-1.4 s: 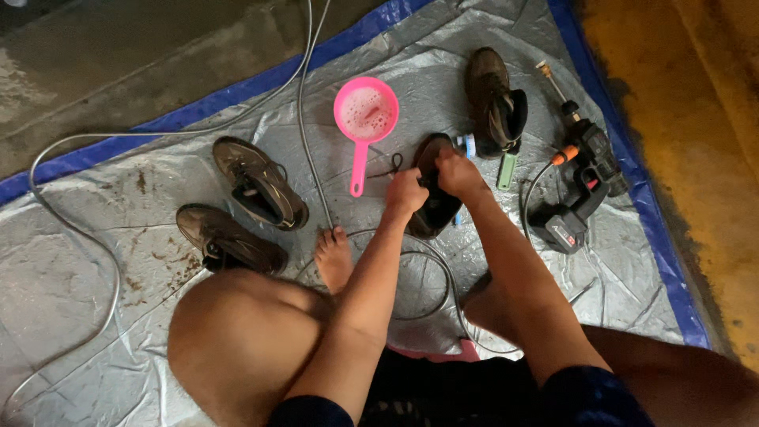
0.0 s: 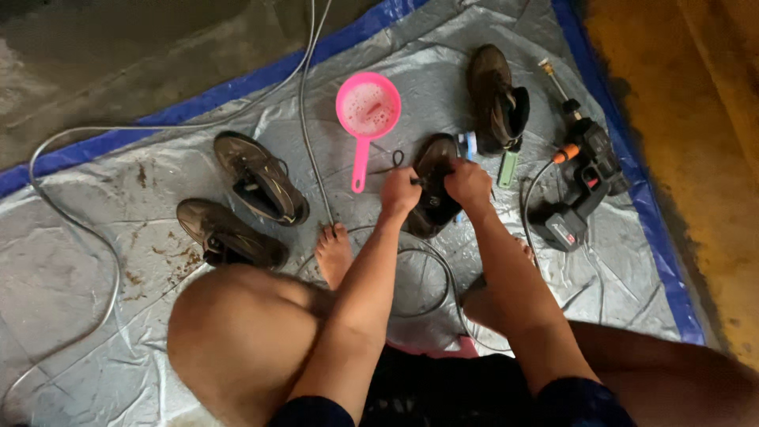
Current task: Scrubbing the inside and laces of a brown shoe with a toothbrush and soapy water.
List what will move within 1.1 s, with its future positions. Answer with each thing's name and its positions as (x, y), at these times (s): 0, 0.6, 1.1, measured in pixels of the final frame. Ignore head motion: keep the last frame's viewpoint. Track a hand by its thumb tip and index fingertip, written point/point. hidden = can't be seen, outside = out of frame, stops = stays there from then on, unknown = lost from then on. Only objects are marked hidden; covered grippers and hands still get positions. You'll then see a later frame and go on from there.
right hand: (448, 176)/(453, 173) (458, 189)/(461, 183) (437, 216)/(443, 189)

